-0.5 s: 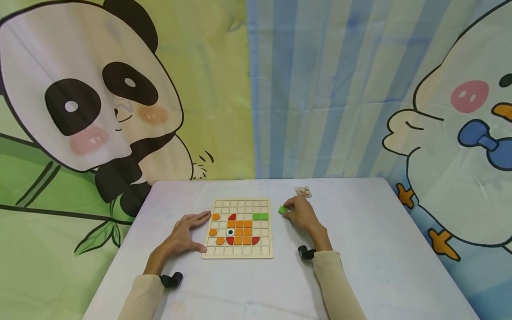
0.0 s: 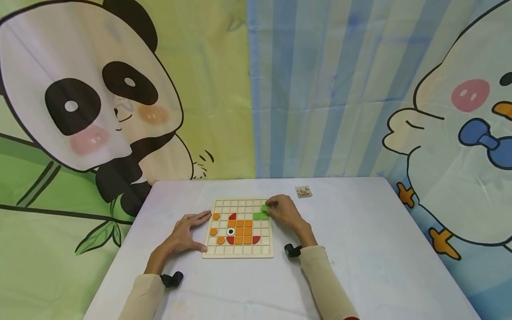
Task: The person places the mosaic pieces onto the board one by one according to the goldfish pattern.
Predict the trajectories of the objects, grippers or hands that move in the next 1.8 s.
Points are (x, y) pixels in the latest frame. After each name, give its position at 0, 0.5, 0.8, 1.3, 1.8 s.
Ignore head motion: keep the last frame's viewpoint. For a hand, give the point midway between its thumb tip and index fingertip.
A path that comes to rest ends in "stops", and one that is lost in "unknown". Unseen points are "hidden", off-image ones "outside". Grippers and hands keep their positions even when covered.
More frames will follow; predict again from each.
left hand: (207, 231) (207, 231) (207, 231) (207, 232) (195, 212)
right hand: (264, 209) (257, 208) (256, 208) (259, 204) (279, 200)

